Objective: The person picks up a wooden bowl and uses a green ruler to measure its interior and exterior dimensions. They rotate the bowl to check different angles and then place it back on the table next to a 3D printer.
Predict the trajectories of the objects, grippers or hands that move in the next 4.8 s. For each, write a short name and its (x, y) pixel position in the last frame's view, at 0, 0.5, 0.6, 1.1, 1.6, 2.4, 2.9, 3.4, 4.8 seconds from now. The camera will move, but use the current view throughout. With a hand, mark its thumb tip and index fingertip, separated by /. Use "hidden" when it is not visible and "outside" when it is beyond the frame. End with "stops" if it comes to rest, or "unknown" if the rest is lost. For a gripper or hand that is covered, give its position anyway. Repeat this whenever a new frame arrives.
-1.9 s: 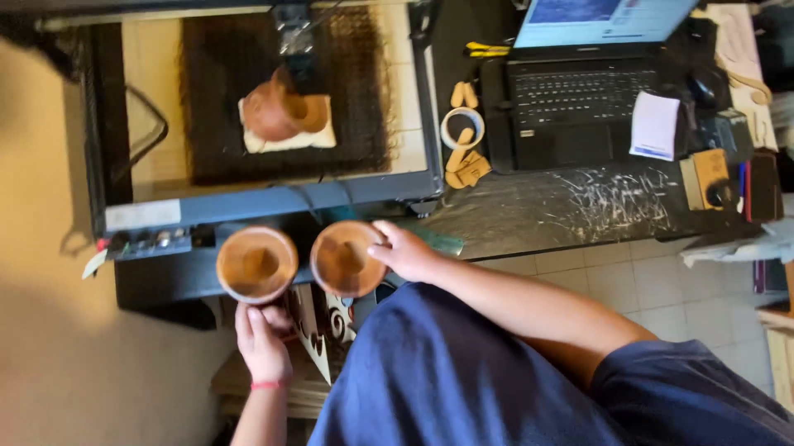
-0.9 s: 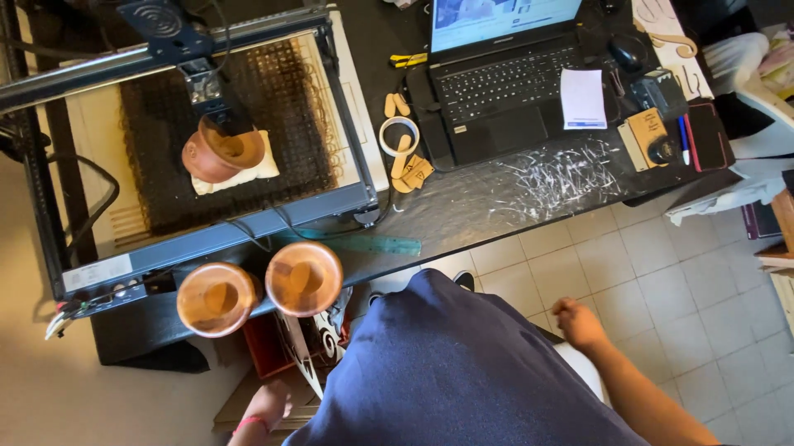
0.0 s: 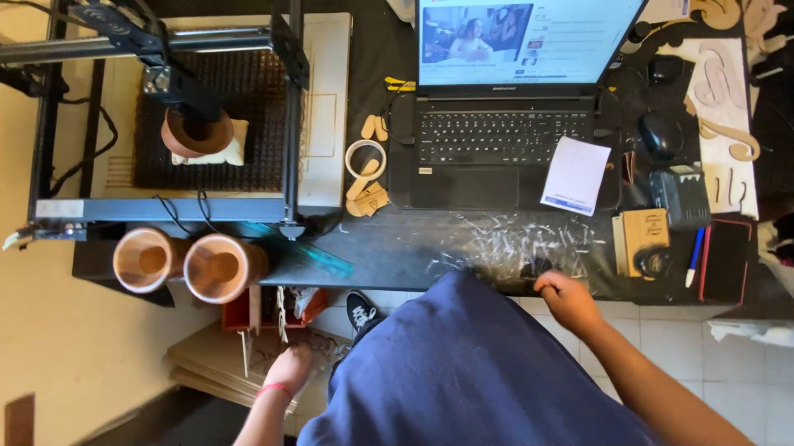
small cardboard box with black tape measure: (643, 243) (643, 243) (643, 243) (643, 243) (641, 236) (471, 191) (360, 38) (403, 37) hidden
left hand: (309, 355)/(305, 367) (338, 389)/(336, 398) (335, 401)/(335, 413) (370, 318)/(359, 345) (343, 343)/(338, 348) (327, 377)/(329, 386) unknown
right hand: (546, 287)/(536, 291) (557, 266)/(547, 272) (559, 266)/(547, 273) (590, 277)/(575, 277) (621, 258)/(680, 225) (460, 217)/(481, 161) (334, 59)/(367, 22) (387, 50)/(415, 25) (581, 290)/(571, 284)

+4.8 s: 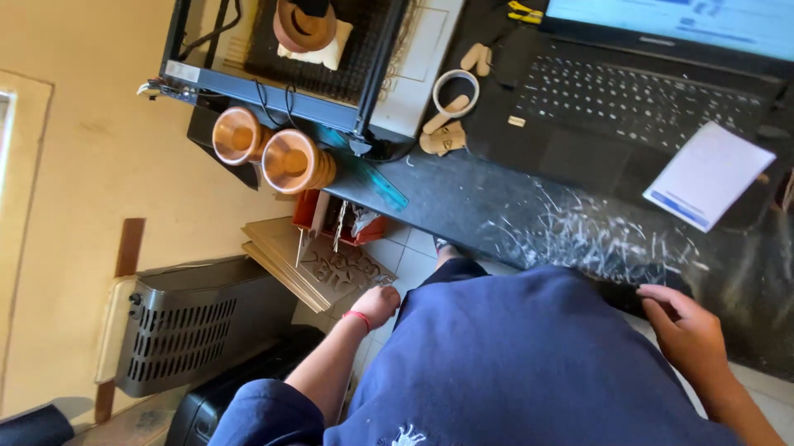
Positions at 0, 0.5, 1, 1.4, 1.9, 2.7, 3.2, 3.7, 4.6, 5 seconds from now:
white notepad with blue header: (708, 176) (708, 176) (708, 176) (708, 176) (711, 186) (526, 230) (416, 167) (410, 137) stops
left hand: (394, 295)/(397, 309) (381, 321)/(392, 329) (386, 333)/(394, 339) (393, 319)/(401, 322) (406, 310)/(412, 311) (481, 239)/(476, 245) (408, 196)/(407, 206) (405, 205)/(403, 218) (389, 214)/(400, 199) (398, 220)/(417, 209)
right hand: (646, 300)/(638, 291) (639, 283)/(630, 266) (645, 267)/(633, 252) (674, 241)/(656, 247) (703, 224)/(690, 232) (577, 226)/(573, 198) (651, 298)/(648, 286) (611, 368)/(615, 362) (514, 235)/(517, 226) (432, 200)/(433, 198)

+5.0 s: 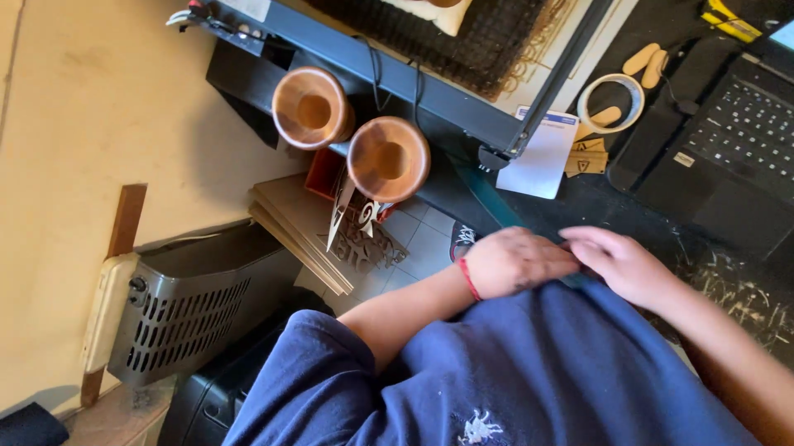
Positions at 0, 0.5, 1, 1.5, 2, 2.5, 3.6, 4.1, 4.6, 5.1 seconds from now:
turned wooden bowl: (388, 159) (388, 159) (390, 159) (416, 204) (632, 276) (639, 296) (623, 293) (621, 293) (611, 291) (620, 292)
translucent green ruler: (509, 219) (521, 258) (585, 279) (604, 271) (718, 273) (730, 291) outside (784, 286) (772, 292) (763, 283)
left hand: (549, 277)/(575, 268) (544, 305)/(568, 279) (352, 164)/(353, 151) (398, 216)/(395, 189) (620, 308)/(613, 282) (613, 314)/(615, 280) (607, 297)/(614, 279) (615, 288)/(616, 276) (611, 291)/(598, 278) (622, 304)/(611, 274)
right hand: (575, 248)/(561, 236) (499, 248)/(478, 240) (611, 306)/(594, 290) (586, 294)/(582, 265) (685, 294)/(681, 285) (698, 296)/(706, 310) (717, 319)/(707, 276) (655, 285)/(678, 272) (648, 276)/(669, 273) (727, 303)/(746, 264)

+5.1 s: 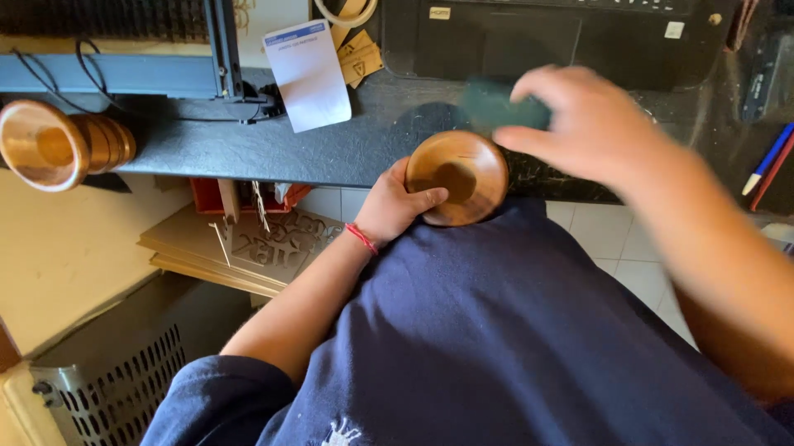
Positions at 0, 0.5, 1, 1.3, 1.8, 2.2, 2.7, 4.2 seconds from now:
translucent green ruler: (527, 109) (607, 90) (578, 110) (540, 132) (442, 202) (501, 228) (480, 242) (481, 246)
left hand: (445, 192)/(434, 166) (432, 199)/(444, 163) (438, 179)/(434, 172) (436, 179)/(432, 172) (438, 180)/(428, 178) (442, 184)/(429, 182) (444, 187)/(431, 185) (444, 199)/(432, 192)
right hand: (506, 146)/(515, 96) (590, 73)/(595, 61) (490, 126)/(488, 119) (466, 149)/(473, 134) (457, 156)/(468, 155) (473, 178)/(460, 157) (482, 194)/(471, 187) (470, 191)/(474, 192)

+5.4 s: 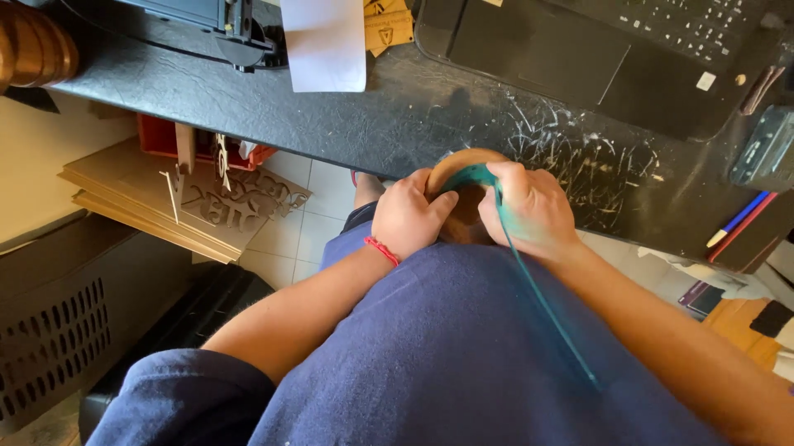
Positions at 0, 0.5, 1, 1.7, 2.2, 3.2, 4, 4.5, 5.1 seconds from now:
turned wooden bowl: (470, 196) (467, 196) (470, 196) (479, 188) (488, 185) (489, 187) (488, 187) (516, 192) (515, 190)
translucent green ruler: (514, 248) (508, 250) (512, 252) (566, 266) (551, 244) (505, 248) (572, 233) (594, 218) (628, 282)
left hand: (454, 196)/(443, 185) (451, 197)/(439, 188) (455, 186)/(451, 151) (449, 194)/(442, 147) (475, 169)/(460, 160) (474, 176)/(448, 174) (469, 180)/(445, 174) (494, 186)/(505, 123) (500, 212)/(511, 133)
right hand: (499, 190)/(495, 167) (489, 191)/(493, 178) (487, 184)/(497, 179) (512, 202)/(518, 188) (522, 189)/(522, 175) (519, 193)/(515, 192) (552, 205)/(545, 177) (564, 184)/(556, 159) (588, 253)/(589, 226)

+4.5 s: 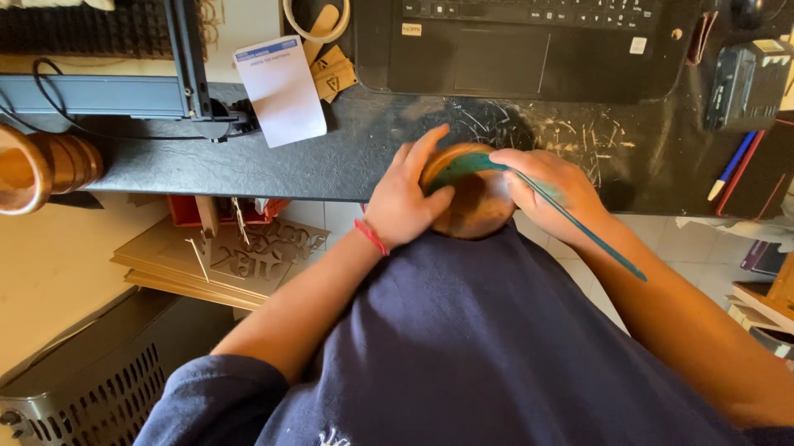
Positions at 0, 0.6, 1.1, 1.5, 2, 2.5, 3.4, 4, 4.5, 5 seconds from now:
turned wooden bowl: (469, 191) (468, 190) (468, 187) (470, 188) (471, 187) (474, 186) (473, 182) (466, 176) (460, 159) (460, 159)
translucent green ruler: (546, 198) (597, 253) (612, 245) (575, 224) (559, 234) (546, 235) (679, 246) (661, 270) (687, 269) (768, 266)
left hand: (450, 190)/(447, 132) (464, 212)/(457, 139) (449, 195)/(452, 139) (452, 181)/(453, 141) (459, 176)/(453, 143) (461, 172)/(452, 148) (461, 181)/(455, 133) (484, 160)/(501, 140) (617, 260)/(574, 219) (632, 277)/(565, 268)
right hand: (511, 174)/(497, 154) (553, 233)/(548, 207) (564, 219)/(563, 195) (542, 196)/(534, 175) (524, 211)/(525, 192) (511, 208)/(518, 204) (633, 209)/(633, 177) (623, 236)/(609, 212) (592, 226)/(577, 205) (730, 248)/(678, 236)

